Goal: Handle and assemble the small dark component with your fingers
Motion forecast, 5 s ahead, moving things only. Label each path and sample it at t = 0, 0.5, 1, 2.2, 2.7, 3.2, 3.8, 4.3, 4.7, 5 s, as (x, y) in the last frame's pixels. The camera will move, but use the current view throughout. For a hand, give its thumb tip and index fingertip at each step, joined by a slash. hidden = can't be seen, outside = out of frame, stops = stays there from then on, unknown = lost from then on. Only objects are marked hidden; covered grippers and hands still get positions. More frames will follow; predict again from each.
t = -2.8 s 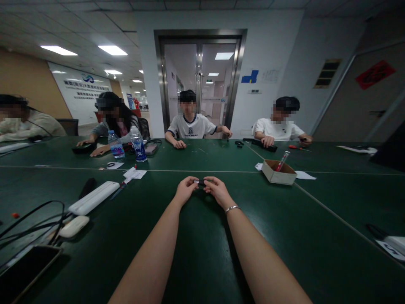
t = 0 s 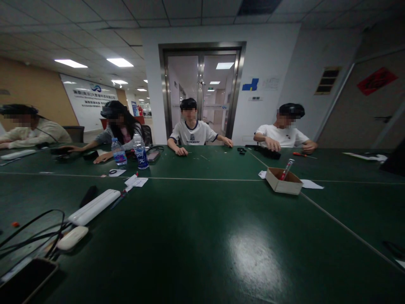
small black component with silver tip: hidden (240, 207) (207, 193) stops

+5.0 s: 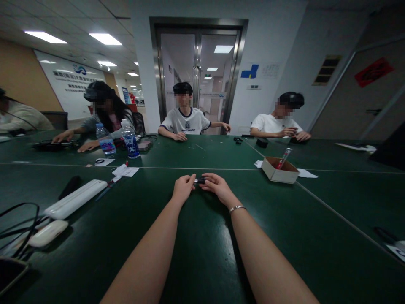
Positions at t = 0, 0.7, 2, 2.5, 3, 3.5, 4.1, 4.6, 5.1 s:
left hand: (195, 174)/(194, 184) (193, 174)/(191, 189) (195, 178)/(196, 176) stops

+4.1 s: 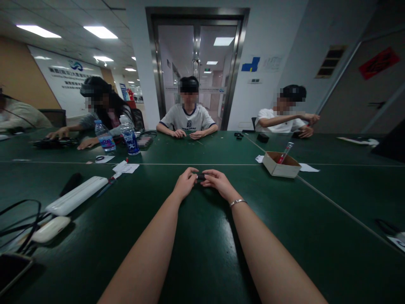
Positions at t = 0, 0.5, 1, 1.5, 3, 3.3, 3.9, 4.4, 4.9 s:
left hand: (196, 174)/(198, 172) (195, 174)/(199, 173) (195, 176)/(198, 172) (196, 174)/(198, 173) (197, 171)/(195, 180) (195, 171)/(196, 168) (196, 173)/(197, 171) stops

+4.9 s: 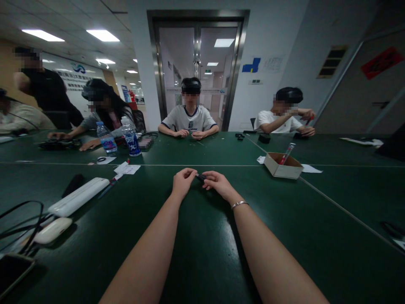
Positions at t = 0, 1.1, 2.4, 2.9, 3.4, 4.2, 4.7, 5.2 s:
small black component with silver tip: (201, 178) (208, 185) hidden hidden (189, 181) (202, 172) stops
right hand: (203, 182)/(202, 175) (204, 189)/(207, 185) unknown

